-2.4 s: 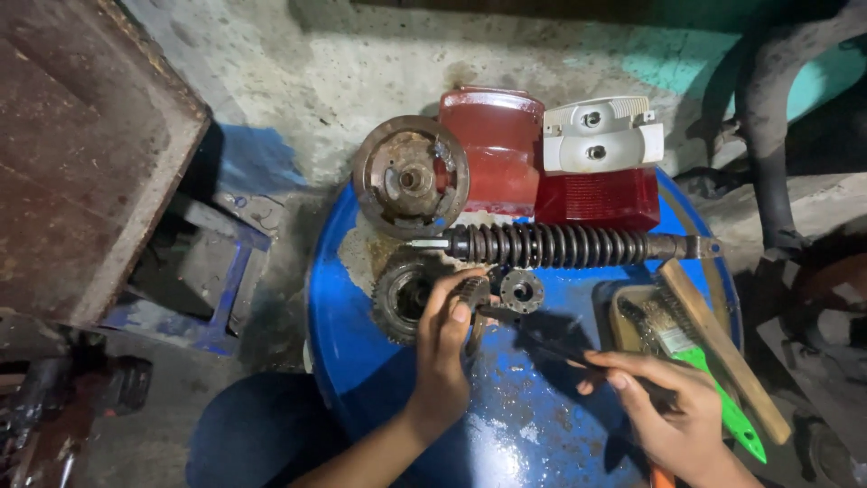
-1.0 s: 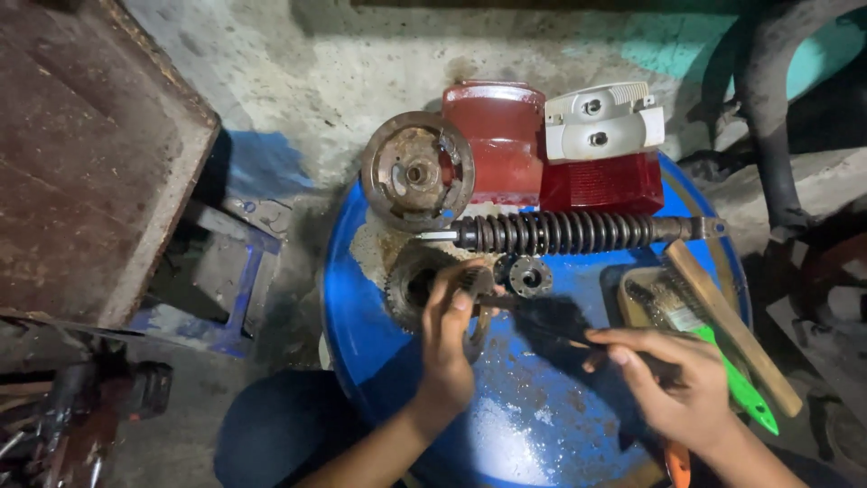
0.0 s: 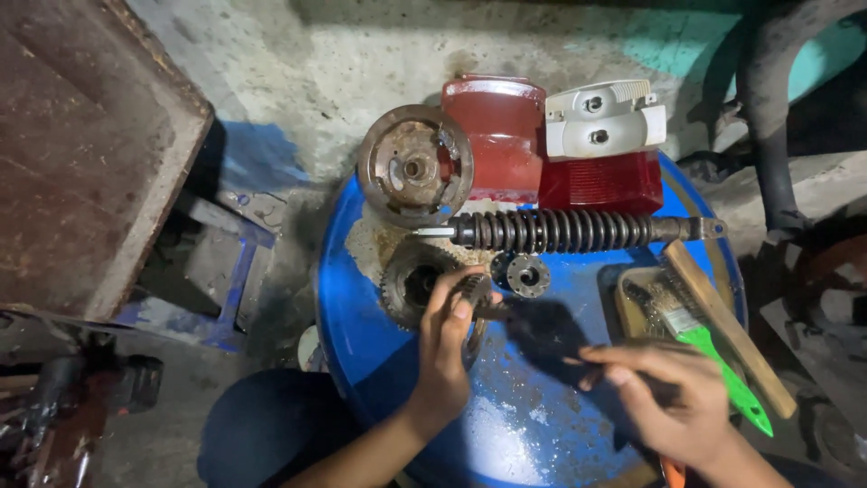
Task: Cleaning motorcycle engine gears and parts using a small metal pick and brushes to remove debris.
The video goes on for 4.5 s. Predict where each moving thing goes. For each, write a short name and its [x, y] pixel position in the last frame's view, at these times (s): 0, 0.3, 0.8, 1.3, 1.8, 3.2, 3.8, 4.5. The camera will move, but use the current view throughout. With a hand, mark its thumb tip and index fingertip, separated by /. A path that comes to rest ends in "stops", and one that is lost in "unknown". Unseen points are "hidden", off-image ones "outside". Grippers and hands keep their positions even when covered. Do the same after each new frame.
toothed metal ring gear: [473, 314] [478, 310] [489, 304] [497, 309] [488, 305] [499, 308] stops
small black curved-handle brush: [558, 352] [571, 340] [578, 341] [581, 345] [580, 339] [586, 344] [586, 345] [594, 350]
left hand: [462, 308]/[486, 276] [464, 304]/[491, 274] [480, 304]/[500, 268] [489, 305]/[512, 273] [475, 297]/[500, 263] [490, 304]/[510, 270] [501, 305]/[524, 285] [495, 304]/[515, 279]
right hand: [609, 370]/[590, 357] [614, 354]/[592, 342] [623, 352]/[601, 343] [621, 355]/[604, 346] [624, 353]/[604, 338] [628, 355]/[610, 341] [615, 354]/[597, 340] [643, 352]/[619, 341]

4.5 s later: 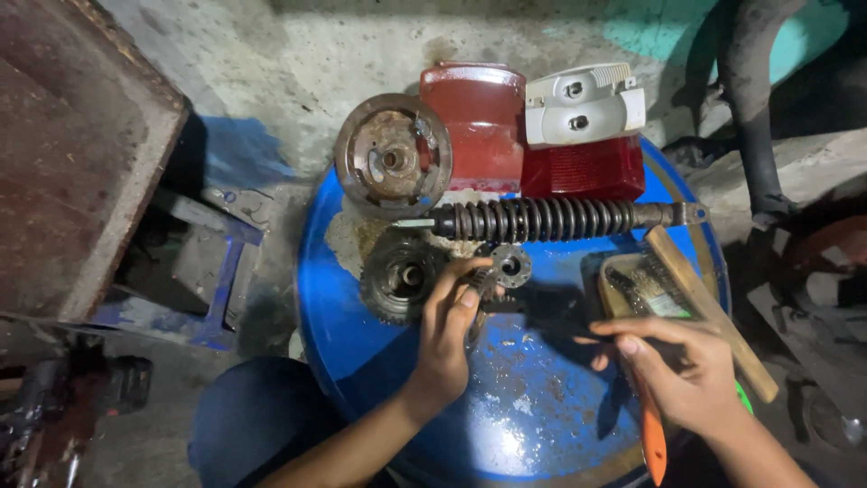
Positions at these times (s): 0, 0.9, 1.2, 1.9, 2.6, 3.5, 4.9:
small black curved-handle brush: [572, 338] [550, 336] [551, 345] [546, 335] [536, 360] [530, 353] [526, 349]
left hand: [471, 294]/[492, 269] [444, 279]/[474, 255] [452, 286]/[483, 259] [466, 297]/[494, 269] [482, 306]/[496, 267] [468, 294]/[481, 260] [465, 301]/[478, 261]
right hand: [619, 338]/[597, 329] [580, 362]/[566, 338] [572, 360]/[574, 368] [589, 356]/[563, 325] [543, 381]/[535, 347] [540, 372]/[518, 351] [532, 362]/[510, 364]

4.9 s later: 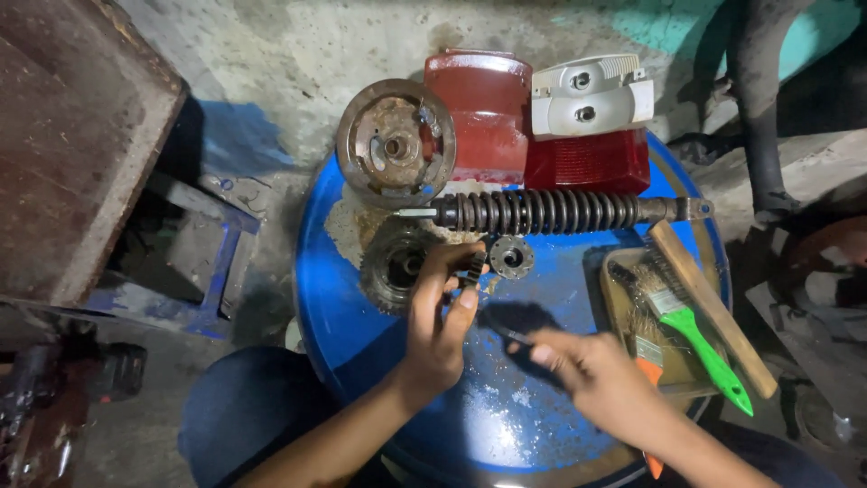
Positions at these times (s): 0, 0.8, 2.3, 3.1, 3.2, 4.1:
toothed metal ring gear: [470, 290] [473, 298] [481, 317] [496, 325] stops
small black curved-handle brush: [526, 340] [540, 333] [563, 314] [577, 319] [563, 334] [571, 314]
left hand: [468, 289]/[482, 249] [456, 276]/[485, 252] [455, 282]/[513, 279] [474, 293]/[535, 297] [494, 299]/[538, 303] [508, 298]/[537, 301]
right hand: [532, 353]/[510, 356] [565, 350]/[554, 334] [580, 321]/[604, 341] [594, 324]/[596, 307] [576, 333]/[578, 338] [576, 324]/[576, 288]

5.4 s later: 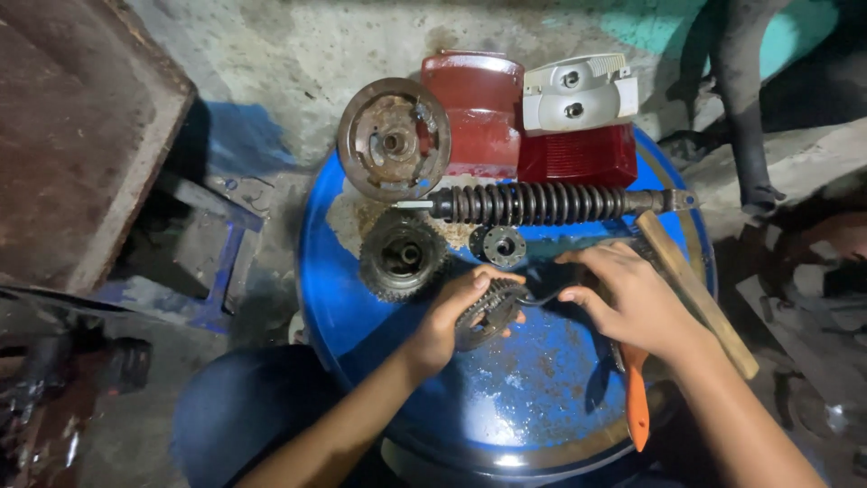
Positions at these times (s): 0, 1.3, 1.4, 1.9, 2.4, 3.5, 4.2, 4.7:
toothed metal ring gear: [490, 313] [476, 290] [474, 286] [442, 267] [446, 264] [448, 276] [463, 282] [477, 290]
small black curved-handle brush: [555, 294] [544, 289] [549, 283] [528, 306] [526, 336] [524, 319] [562, 292] [563, 302]
left hand: [485, 278]/[521, 284] [448, 250]/[507, 257] [441, 242]/[504, 252] [404, 234]/[459, 221] [403, 230]/[461, 218] [408, 238]/[467, 230] [442, 256]/[487, 245] [461, 265]/[501, 252]
right hand: [561, 297]/[560, 264] [548, 290]/[543, 273] [559, 282]/[553, 269] [542, 311]/[541, 345] [534, 338]/[540, 367] [534, 326]/[530, 306] [575, 296]/[566, 271] [579, 305]/[568, 285]

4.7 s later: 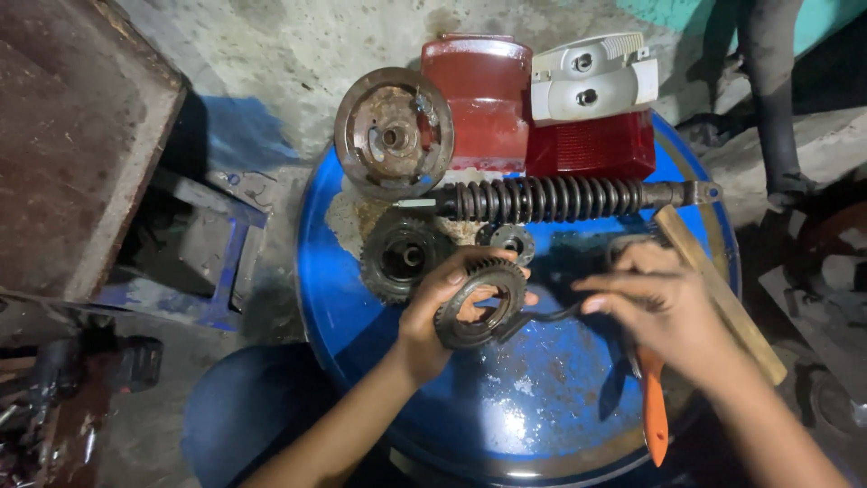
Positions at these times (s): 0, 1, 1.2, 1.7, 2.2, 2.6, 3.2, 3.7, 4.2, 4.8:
toothed metal ring gear: [481, 302] [481, 307] [479, 307] [484, 310] [488, 313] [498, 321] stops
small black curved-handle brush: [574, 309] [542, 336] [567, 314] [588, 300] [584, 292] [590, 291] [575, 297] [573, 307] [562, 308] [561, 311]
left hand: [462, 277]/[506, 260] [469, 277]/[512, 265] [464, 279]/[511, 264] [472, 278]/[518, 271] [473, 274]/[517, 269] [479, 280]/[535, 282] [481, 279]/[530, 279] [486, 285]/[532, 289] [473, 275]/[527, 285] [480, 277]/[532, 291]
right hand: [591, 313]/[579, 290] [547, 344]/[548, 313] [581, 317]/[583, 282] [598, 312]/[606, 277] [594, 297]/[596, 283] [605, 287]/[607, 280] [584, 294]/[588, 285] [580, 303]/[585, 294] [568, 312]/[563, 295] [569, 316]/[562, 291]

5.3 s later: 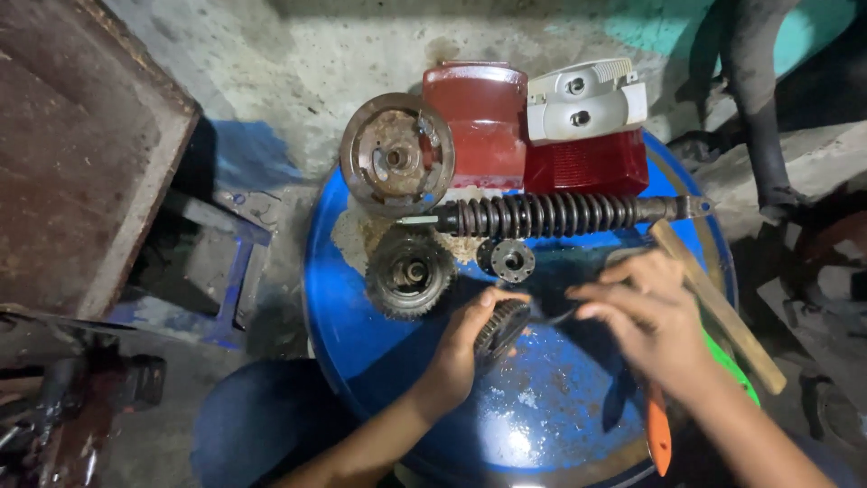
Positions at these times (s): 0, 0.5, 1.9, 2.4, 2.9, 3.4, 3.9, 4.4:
toothed metal ring gear: [500, 332] [502, 337] [495, 335] [498, 326] [491, 323] [511, 314] [502, 307] [497, 298]
small black curved-handle brush: [569, 313] [581, 305] [558, 324] [550, 325] [548, 314] [561, 305] [567, 282] [545, 306]
left hand: [486, 297]/[529, 304] [495, 295]/[530, 300] [480, 302]/[529, 305] [490, 285]/[535, 294] [480, 273]/[520, 292] [517, 247]/[536, 307] [503, 243]/[544, 286] [500, 248]/[533, 277]
right hand: [580, 320]/[575, 296] [588, 300]/[589, 288] [566, 334]/[567, 303] [554, 339]/[557, 310] [553, 328]/[556, 299] [567, 323]/[570, 285] [574, 290]/[581, 262] [558, 309]/[558, 283]

